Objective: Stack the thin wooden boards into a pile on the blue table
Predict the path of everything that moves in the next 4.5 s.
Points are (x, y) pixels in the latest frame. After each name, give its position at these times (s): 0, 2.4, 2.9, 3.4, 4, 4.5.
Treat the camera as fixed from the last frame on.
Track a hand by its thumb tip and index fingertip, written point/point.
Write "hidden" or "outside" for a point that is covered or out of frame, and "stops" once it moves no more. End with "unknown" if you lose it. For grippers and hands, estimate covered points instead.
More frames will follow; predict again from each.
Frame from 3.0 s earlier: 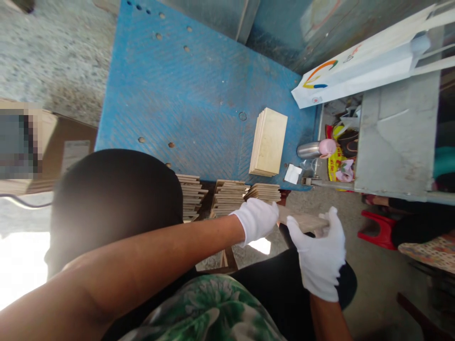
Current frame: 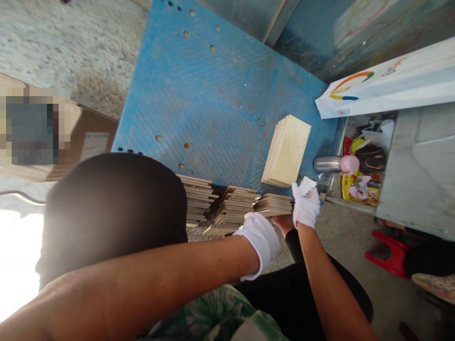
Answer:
thin wooden board: (274, 211) (323, 188) (311, 156) (295, 149) stops
left hand: (264, 253)/(268, 239) (314, 207)/(296, 215) (292, 217)/(284, 199) (271, 249)/(276, 232) unknown
right hand: (295, 185)/(303, 185) (279, 214)/(309, 194) unknown

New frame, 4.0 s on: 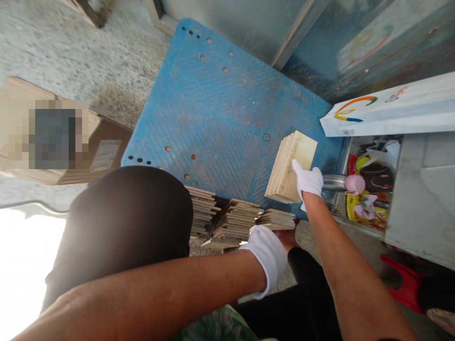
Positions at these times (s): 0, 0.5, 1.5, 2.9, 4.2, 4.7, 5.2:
thin wooden board: hidden (275, 226) (311, 252) (333, 172) (298, 165) (303, 168) (303, 168)
right hand: (293, 161)/(308, 168) (276, 222)/(295, 221) (301, 242)/(338, 243) unknown

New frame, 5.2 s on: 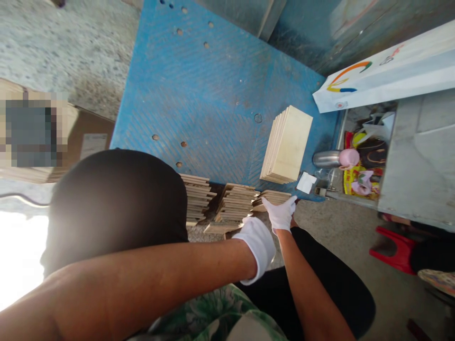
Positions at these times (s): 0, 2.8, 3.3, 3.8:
thin wooden board: (272, 203) (315, 172) hidden hidden
left hand: (267, 259)/(265, 247) (322, 191)/(297, 194) (285, 245)/(284, 230) (269, 261)/(275, 237)
right hand: (263, 198)/(297, 197) (275, 207)/(296, 185) unknown

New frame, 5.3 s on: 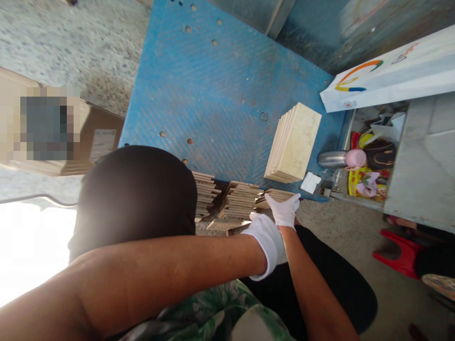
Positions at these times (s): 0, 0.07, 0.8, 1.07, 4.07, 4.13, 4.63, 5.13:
thin wooden board: (274, 201) (274, 201) (277, 201) (286, 217) (267, 264) (265, 262) (266, 252) (259, 230)
left hand: (278, 251)/(270, 239) (277, 252)/(270, 238) (266, 248)/(270, 235) (252, 246)/(264, 233) (243, 271)/(245, 260) (243, 271)/(245, 258) (243, 269)/(241, 257) (247, 257)/(245, 245)
right hand: (267, 195)/(300, 195) (267, 195)/(300, 195) (271, 200)/(299, 198) (279, 208)/(306, 206) (266, 287)/(314, 270) (265, 285)/(311, 265) (256, 279)/(298, 243) (243, 246)/(281, 218)

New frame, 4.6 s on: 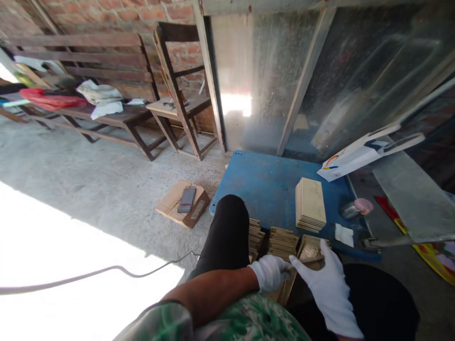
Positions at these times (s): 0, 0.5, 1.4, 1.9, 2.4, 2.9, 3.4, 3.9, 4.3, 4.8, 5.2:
thin wooden board: (306, 260) (296, 245) (289, 234) (307, 227) (318, 199) (311, 193) (313, 196) stops
left hand: (293, 282)/(291, 278) (292, 260)/(290, 258) (290, 242)/(290, 248) (292, 228)/(289, 238) (297, 248)/(294, 256) (296, 241)/(297, 253) (297, 243)/(298, 255) (301, 255)/(300, 265) (296, 263)/(295, 270) stops
right hand: (296, 254)/(323, 242) (288, 257)/(313, 240) (278, 257)/(301, 241) (297, 225)/(303, 221) (307, 200)/(321, 197) (301, 194)/(321, 193) (314, 194)/(328, 197) (318, 233)/(333, 240) (317, 237)/(325, 249) (318, 237)/(324, 247) (318, 237)/(322, 245)

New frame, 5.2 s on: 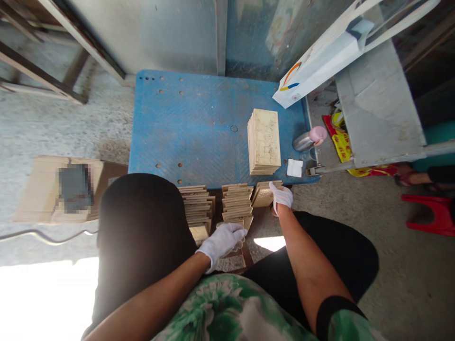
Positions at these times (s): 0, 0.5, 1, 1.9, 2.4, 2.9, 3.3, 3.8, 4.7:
thin stained wooden board: (265, 196) (266, 198) (264, 205) (270, 219) (273, 216) (280, 166) (275, 140) (274, 134) (270, 137)
right hand: (270, 183)/(273, 188) (272, 183)/(273, 191) (265, 192)/(268, 201) (271, 208)/(279, 212) (273, 197)/(288, 202) (335, 130)/(310, 140) (365, 115)/(329, 122) (372, 110)/(331, 118) (359, 109)/(333, 120)

